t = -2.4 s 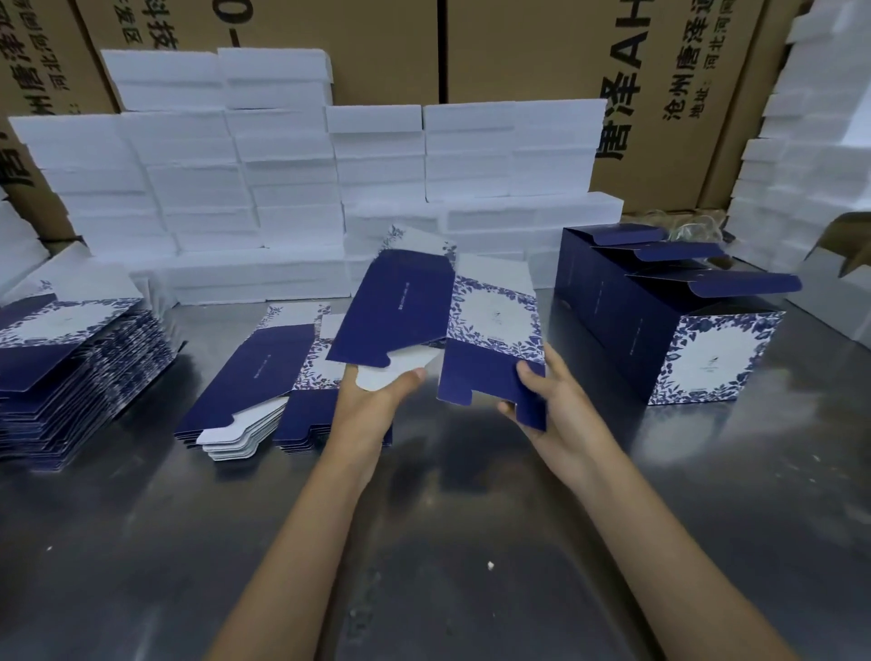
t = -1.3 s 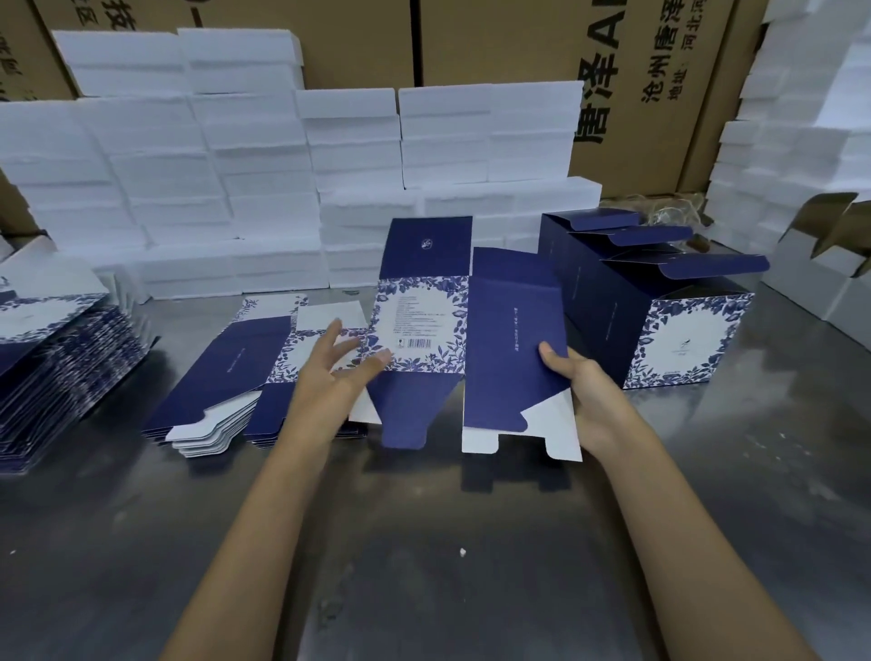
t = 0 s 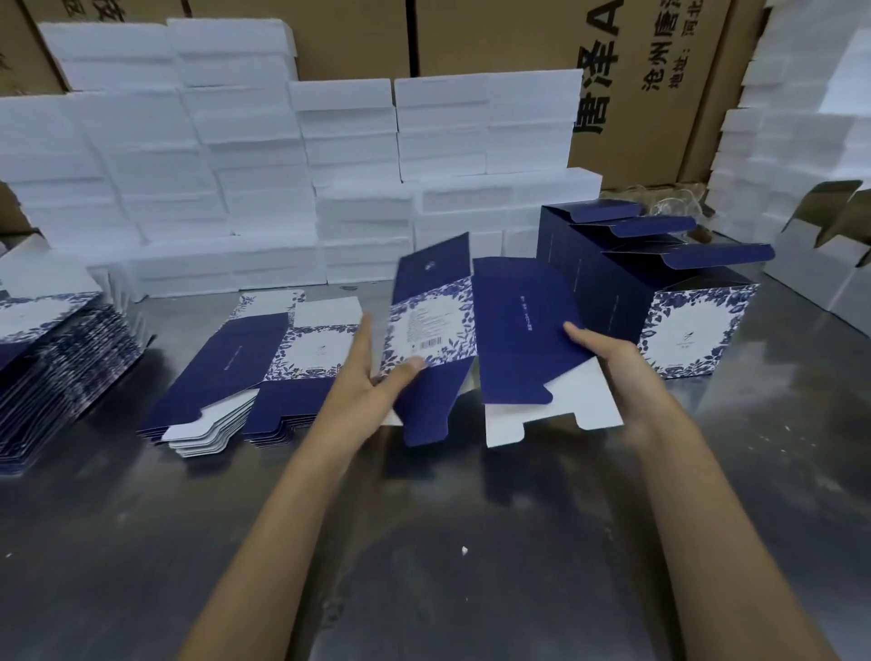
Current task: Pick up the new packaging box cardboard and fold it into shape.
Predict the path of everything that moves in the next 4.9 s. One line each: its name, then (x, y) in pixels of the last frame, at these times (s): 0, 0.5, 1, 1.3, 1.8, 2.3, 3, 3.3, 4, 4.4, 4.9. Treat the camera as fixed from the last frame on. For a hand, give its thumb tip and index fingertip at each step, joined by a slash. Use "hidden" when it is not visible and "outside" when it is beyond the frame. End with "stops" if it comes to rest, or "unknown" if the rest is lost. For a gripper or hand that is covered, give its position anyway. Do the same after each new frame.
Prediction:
navy floral packaging box: (479, 341) (454, 353) (442, 356) (453, 353) (450, 346) (449, 346) (452, 348) (454, 346) (456, 345) (456, 345) (449, 325)
left hand: (419, 355)/(378, 307) (438, 364)/(404, 291) (437, 345)/(431, 321) (444, 364)/(436, 325) (432, 351)/(428, 326) (436, 350)/(428, 324) (439, 352)/(433, 326) (452, 366)/(439, 317) (454, 344)/(453, 320) (450, 340)/(452, 319) (402, 328)/(401, 292)
right hand: (555, 330)/(535, 335) (526, 357)/(494, 328) (473, 378)/(480, 319) (475, 368)/(490, 323) (491, 392)/(517, 409) (489, 380)/(517, 398) (492, 352)/(528, 367) (504, 319)/(505, 301) (468, 346)/(465, 324) (465, 341)/(464, 322) (516, 301)/(519, 310)

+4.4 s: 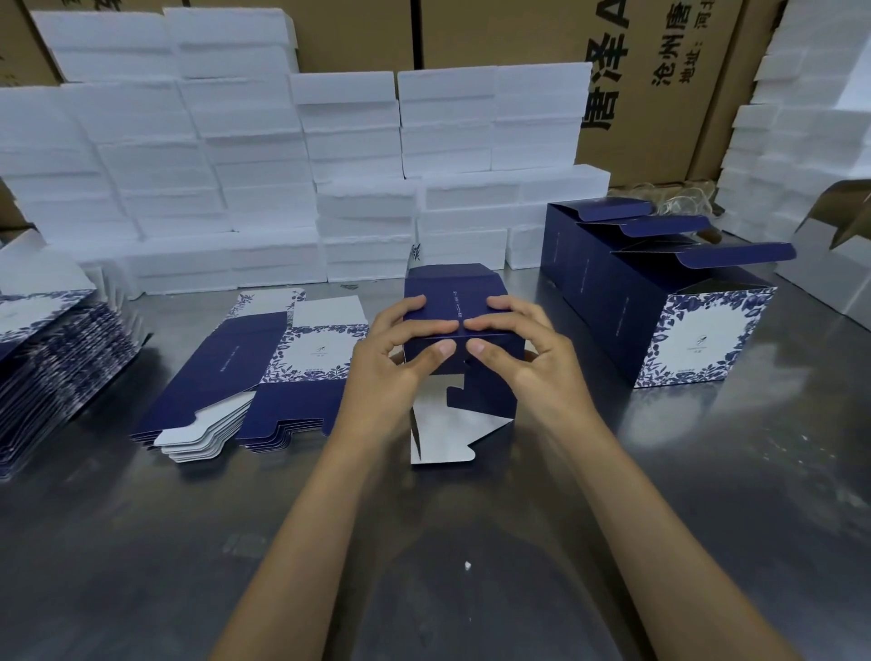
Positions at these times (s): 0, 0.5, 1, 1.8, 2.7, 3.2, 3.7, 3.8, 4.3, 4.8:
navy floral packaging box: (460, 349) (452, 327) (465, 345) (457, 348) (460, 351) (465, 344) (454, 342) (457, 341) (481, 340) (478, 330)
left hand: (453, 343)/(456, 322) (404, 330)/(403, 293) (493, 419)/(504, 426) (450, 349)/(452, 320) (432, 343)/(444, 323) (483, 422)/(464, 375) (457, 379)/(430, 315) (458, 384)/(414, 291) (469, 402)/(442, 308) (458, 318)/(422, 280)
right hand: (469, 345)/(469, 325) (523, 304)/(525, 312) (493, 334)/(487, 310) (474, 352)/(469, 324) (481, 348)/(475, 324) (499, 337)/(496, 303) (486, 398)/(479, 327) (470, 386)/(483, 326) (492, 344)/(511, 326) (528, 305)/(506, 315)

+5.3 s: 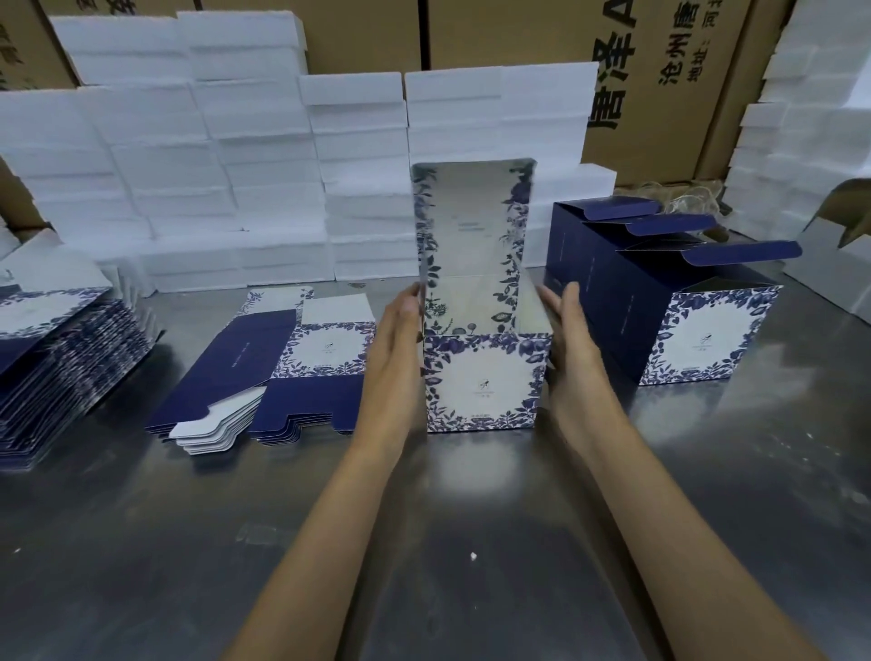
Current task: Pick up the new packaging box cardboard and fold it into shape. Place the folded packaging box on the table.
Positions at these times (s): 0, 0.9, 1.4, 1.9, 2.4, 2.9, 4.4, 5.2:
navy floral packaging box: (482, 357) (485, 365) (484, 363) (480, 363) (463, 379) (458, 384) (471, 393) (475, 394)
left hand: (413, 297)/(424, 280) (432, 315)/(409, 342) (436, 301)/(410, 331) (424, 281)/(408, 309) (418, 307)/(415, 300) (415, 313)/(412, 302) (411, 317)/(416, 305) (433, 296)/(432, 306)
right hand: (551, 285)/(525, 286) (499, 322)/(526, 273) (506, 327)/(522, 279) (506, 323)/(515, 279) (501, 329)/(499, 297) (507, 334)/(557, 355) (508, 315)/(491, 304) (474, 299)/(479, 304)

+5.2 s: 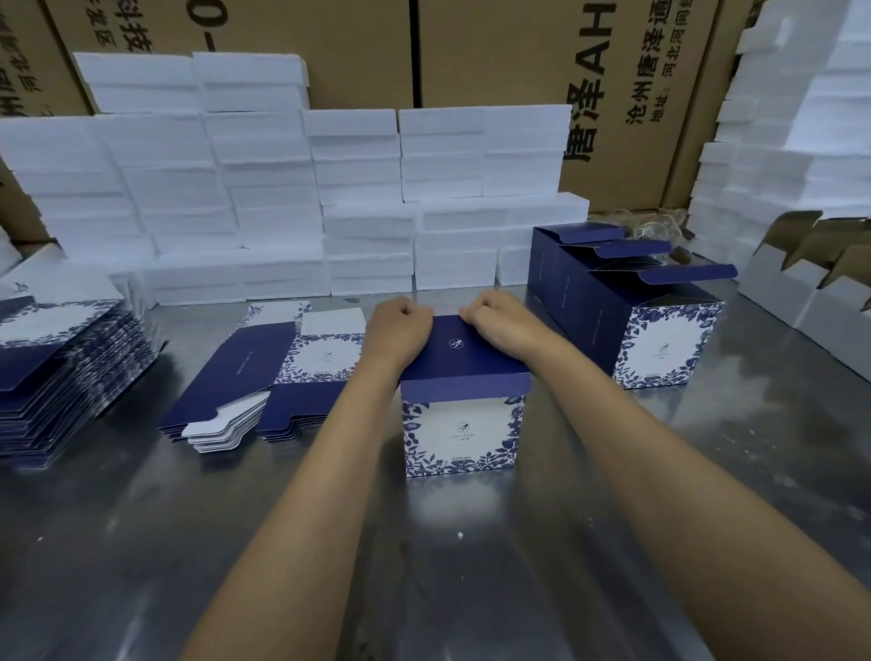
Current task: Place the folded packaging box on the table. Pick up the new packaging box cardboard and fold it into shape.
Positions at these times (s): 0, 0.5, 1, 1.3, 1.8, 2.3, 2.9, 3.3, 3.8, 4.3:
navy floral packaging box: (461, 395) (464, 398) (475, 412) (492, 415) (507, 413) (518, 401) (552, 338) (513, 276) (504, 270) (503, 264)
left hand: (424, 308)/(423, 317) (402, 316)/(414, 331) (445, 340)/(445, 342) (469, 381)/(464, 375) (452, 393)/(456, 375) (442, 390)/(445, 372) (461, 340)/(465, 325) (437, 358)/(457, 357) (439, 357)/(459, 352) (314, 363)/(285, 336)
right hand: (461, 311)/(465, 316) (480, 303)/(484, 313) (454, 362)/(474, 355) (475, 404)/(472, 374) (486, 396)/(479, 374) (512, 382)/(497, 370) (504, 367)/(536, 318) (494, 292)/(520, 252) (496, 300)/(527, 247) (351, 389)/(376, 374)

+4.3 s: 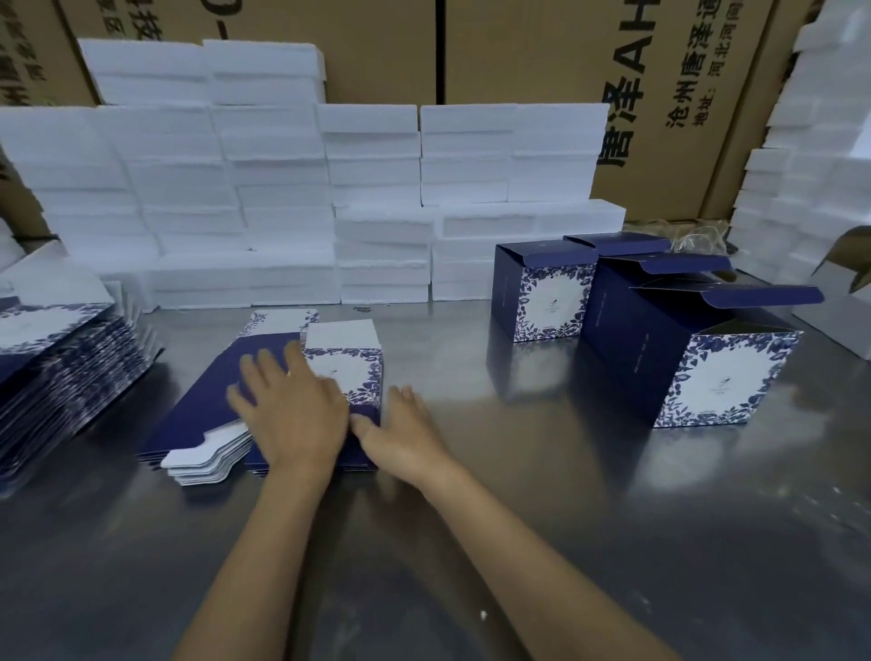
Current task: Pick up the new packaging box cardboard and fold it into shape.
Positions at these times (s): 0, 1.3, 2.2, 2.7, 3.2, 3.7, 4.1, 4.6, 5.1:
navy floral packaging box: (279, 388) (453, 332) (493, 363) (482, 376) (481, 421) (483, 380) (460, 372) (472, 377) (453, 376)
left hand: (317, 383)/(287, 351) (366, 341)/(359, 299) (419, 366)/(379, 335) (415, 383)/(421, 379) (395, 343)/(406, 384) (445, 392)/(401, 333) (445, 376)/(438, 328) (460, 373)/(455, 346) (434, 385)/(435, 351)
right hand: (357, 415)/(386, 396) (527, 381)/(525, 337) (551, 377)/(537, 366) (562, 359)/(537, 362) (552, 364)/(528, 369) (572, 352)/(541, 362) (515, 405)/(504, 359) (497, 385)/(509, 353) (490, 433)/(523, 451)

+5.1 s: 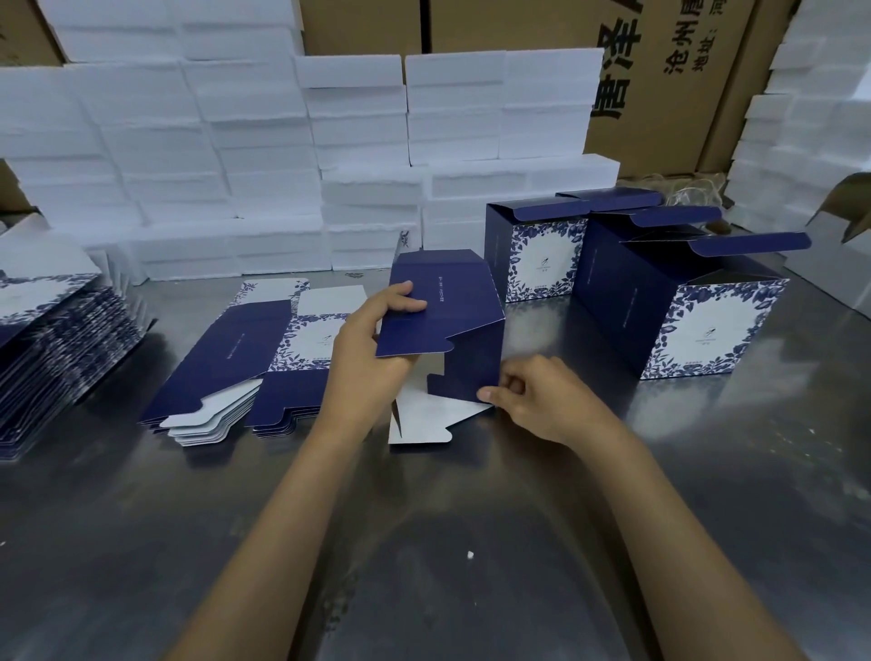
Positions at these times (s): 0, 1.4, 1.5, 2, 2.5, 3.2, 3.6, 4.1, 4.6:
navy floral packaging box: (442, 335) (461, 337) (461, 336) (461, 336) (462, 326) (447, 335) (452, 334) stops
left hand: (423, 343)/(423, 309) (469, 366)/(448, 301) (455, 355)/(446, 302) (455, 330)/(449, 315) (418, 316)/(427, 290) (432, 396)/(433, 427) (438, 326)/(435, 292) (447, 329)/(452, 308) (438, 327)/(449, 302)
right hand: (481, 389)/(512, 405) (476, 337)/(477, 307) (473, 336)/(478, 310) (470, 333)/(472, 317) (506, 300)/(516, 279) (487, 333)/(490, 289) (494, 336)/(488, 292) (475, 335)/(471, 312) (485, 335)/(486, 287)

